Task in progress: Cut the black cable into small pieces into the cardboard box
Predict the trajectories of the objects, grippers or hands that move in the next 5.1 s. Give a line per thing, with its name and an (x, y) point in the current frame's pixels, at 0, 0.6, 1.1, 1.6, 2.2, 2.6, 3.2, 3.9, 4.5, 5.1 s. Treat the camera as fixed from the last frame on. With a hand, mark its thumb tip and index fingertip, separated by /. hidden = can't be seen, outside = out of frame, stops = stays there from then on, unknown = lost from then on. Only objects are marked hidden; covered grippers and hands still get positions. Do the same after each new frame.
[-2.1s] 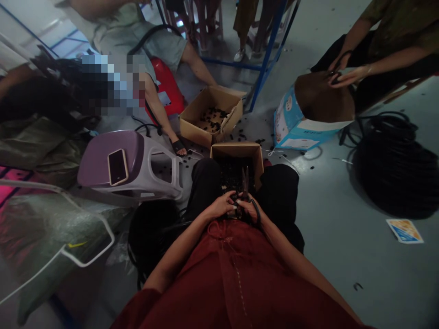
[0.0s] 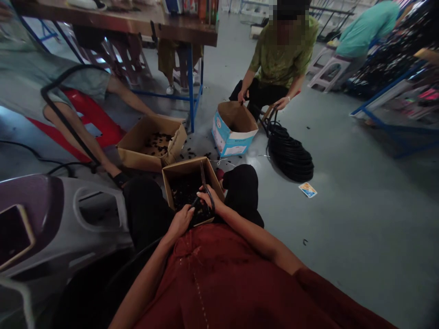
black scissors: (206, 189) (208, 199) (196, 209) (201, 211) (201, 210) (201, 210) (202, 209) (200, 207) (203, 196) (206, 192)
black cable: (195, 202) (179, 201) (172, 201) (181, 202) (184, 202) (184, 202) (185, 205) (184, 206) (190, 205) (190, 205)
left hand: (193, 208)/(196, 208) (179, 205)/(181, 201) (171, 204)/(173, 199) (181, 205)/(183, 199) (183, 205)/(186, 200) (183, 205)/(186, 201) (185, 206)/(187, 202) (184, 206)/(188, 203) (189, 211)/(190, 201) (189, 211)/(191, 207)
right hand: (198, 193)/(201, 190) (199, 200)/(202, 196) (194, 218)/(194, 209) (195, 217)/(196, 207) (197, 215)/(197, 209) (198, 215)/(198, 210) (196, 214)/(197, 207) (198, 214)/(200, 209) (195, 204)/(197, 197) (196, 195)/(199, 190)

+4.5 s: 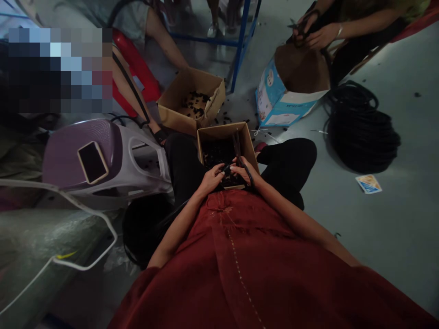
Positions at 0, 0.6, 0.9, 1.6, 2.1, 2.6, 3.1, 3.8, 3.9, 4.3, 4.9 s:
black scissors: (241, 162) (245, 158) (238, 162) (236, 173) (236, 174) (235, 173) (236, 173) (236, 172) (236, 172) (242, 161) (242, 147)
black cable: (225, 168) (226, 168) (216, 160) (220, 164) (220, 165) (220, 165) (222, 167) (221, 170) (221, 170) (225, 169) (225, 170)
left hand: (224, 173)/(225, 164) (225, 173)/(227, 170) (215, 165)/(218, 163) (219, 168)/(222, 167) (219, 169)/(222, 168) (219, 168)/(222, 170) (221, 171)/(222, 175) (221, 171)/(223, 175) (222, 171)/(223, 175) (221, 172)/(225, 172) (225, 171)/(226, 178)
right hand: (231, 168)/(234, 162) (234, 159)/(237, 154) (235, 172)/(237, 166) (232, 181)/(233, 173) (233, 180)/(233, 175) (233, 180)/(235, 176) (231, 178)/(231, 172) (232, 179)/(234, 176) (232, 179)/(234, 176) (234, 166)/(236, 164) (233, 159)/(236, 151)

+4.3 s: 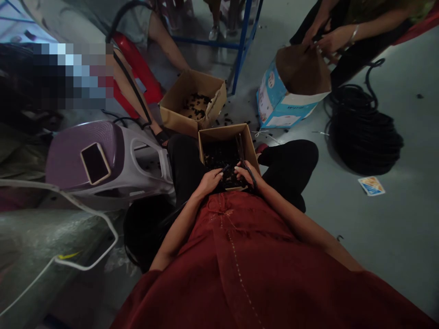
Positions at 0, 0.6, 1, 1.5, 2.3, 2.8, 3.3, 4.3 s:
black scissors: (244, 163) (244, 148) (243, 158) (238, 173) stops
black cable: (226, 170) (226, 171) (220, 162) (219, 163) (221, 165) stops
left hand: (222, 174)/(227, 173) (226, 172)/(227, 179) (219, 167)/(221, 167) (218, 168)/(220, 167) (220, 170)/(223, 170) (223, 168)/(226, 168) (223, 171)/(225, 170) (223, 171)/(224, 174)
right hand: (236, 168)/(238, 166) (234, 161)/(237, 152) (236, 164)/(239, 156) (234, 180)/(236, 174) (234, 180)/(236, 174) (235, 181)/(236, 174) (233, 183)/(236, 176) (236, 182)/(238, 179)

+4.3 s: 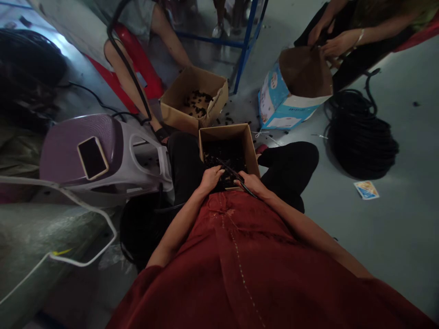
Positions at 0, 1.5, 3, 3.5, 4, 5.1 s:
black scissors: (237, 175) (241, 136) (248, 99) (238, 117) (232, 124) (234, 129)
black cable: (223, 167) (225, 153) (235, 115) (217, 108) (218, 110) (223, 117)
left hand: (224, 170)/(225, 173) (226, 159)/(227, 158) (236, 117)/(237, 119) (218, 108)/(219, 112) (219, 111)/(220, 113) (224, 116)/(225, 122)
right hand: (236, 182)/(238, 179) (233, 145)/(234, 139) (240, 109)/(243, 105) (233, 122)/(234, 119) (228, 128)/(229, 127) (233, 131)/(232, 131)

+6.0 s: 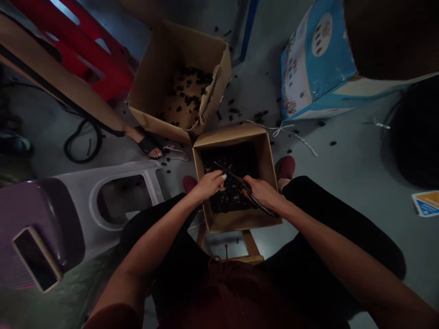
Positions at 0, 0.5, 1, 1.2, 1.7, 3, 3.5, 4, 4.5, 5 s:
black scissors: (243, 185) (244, 190) (244, 185) (258, 171) (256, 160) (261, 156) (252, 172) (246, 179) (248, 180) (246, 183)
black cable: (224, 172) (225, 180) (225, 184) (217, 181) (229, 195) (238, 174) (219, 154) (223, 158) (227, 162) (226, 169)
left hand: (227, 176)/(223, 184) (228, 183)/(224, 189) (231, 184)/(229, 190) (225, 173)/(230, 170) (244, 182)/(239, 164) (236, 178)/(241, 171) (216, 160)/(221, 151) unknown
right hand: (245, 190)/(244, 187) (246, 195)/(246, 192) (246, 191)/(248, 187) (252, 176)/(253, 173) (245, 173)/(249, 166) (250, 168)/(253, 160) (243, 180)/(246, 172) (238, 188)/(240, 176) (240, 186)/(240, 175) (242, 189)/(242, 187)

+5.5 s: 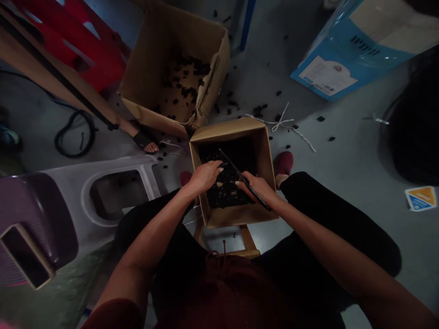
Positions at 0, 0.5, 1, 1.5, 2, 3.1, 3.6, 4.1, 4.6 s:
black scissors: (243, 178) (257, 157) (263, 154) (264, 152) (262, 156) (245, 174) stops
black cable: (222, 165) (234, 167) (236, 179) (235, 171) (223, 152) (225, 155) (225, 157) (226, 157) (226, 161)
left hand: (221, 168)/(224, 163) (231, 174)/(237, 166) (240, 184)/(245, 176) (231, 179)/(237, 167) (221, 157)/(225, 151) (225, 160)/(229, 155) (226, 162)/(230, 158) (226, 160)/(229, 162) (225, 165)/(228, 167)
right hand: (238, 183)/(241, 183) (245, 169)/(249, 162) (250, 166)/(254, 158) (249, 163)/(254, 155) (250, 162)/(251, 159) (235, 184)/(238, 172) (238, 180)/(239, 176) (243, 181)/(241, 178) (238, 181)/(239, 173)

